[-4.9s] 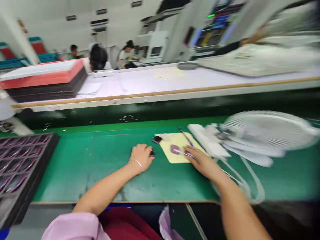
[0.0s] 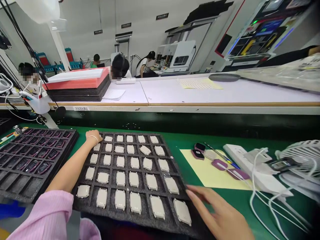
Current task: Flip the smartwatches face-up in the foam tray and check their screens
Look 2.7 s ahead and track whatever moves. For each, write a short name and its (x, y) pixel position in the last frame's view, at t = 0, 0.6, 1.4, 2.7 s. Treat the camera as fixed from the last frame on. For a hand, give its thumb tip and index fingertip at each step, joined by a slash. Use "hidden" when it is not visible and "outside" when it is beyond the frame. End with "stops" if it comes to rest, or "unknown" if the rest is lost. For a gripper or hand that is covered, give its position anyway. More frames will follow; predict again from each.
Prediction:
white smartwatch: (146, 150) (146, 150) (144, 148) (135, 148)
left hand: (102, 138)/(98, 136) (113, 139)/(110, 135) (94, 145)/(95, 138) (98, 177)/(95, 172)

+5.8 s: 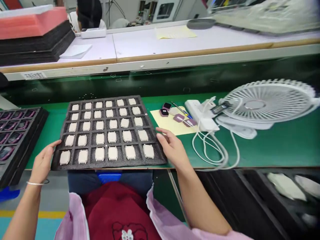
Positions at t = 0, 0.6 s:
left hand: (54, 148)/(58, 143) (115, 166)/(115, 154)
right hand: (156, 133)/(154, 129) (141, 122)/(144, 123)

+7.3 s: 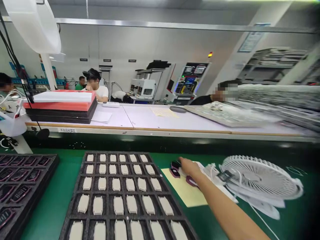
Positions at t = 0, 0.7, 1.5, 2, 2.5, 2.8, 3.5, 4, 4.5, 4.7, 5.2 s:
blue pen: hidden (170, 122) (118, 104) (118, 104) (117, 104) (118, 104) (118, 104) (118, 103) (128, 103) (124, 113) (115, 118)
right hand: (181, 162)/(178, 160) (166, 116)/(169, 113) (109, 114)/(111, 112) (110, 115)/(111, 113) (110, 114)/(113, 113) (111, 114)/(113, 113) (112, 114)/(113, 114) (112, 114)/(113, 114) (122, 105)/(120, 105) (127, 108)/(123, 106) (115, 117)/(117, 116)

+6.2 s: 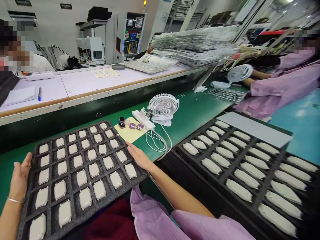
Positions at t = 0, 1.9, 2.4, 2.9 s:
black foam tray of white smartwatches: (75, 170) hidden hidden (89, 171)
right hand: (128, 145)/(122, 141) (164, 115)/(172, 106) (163, 113)/(177, 99) (163, 105)/(183, 88)

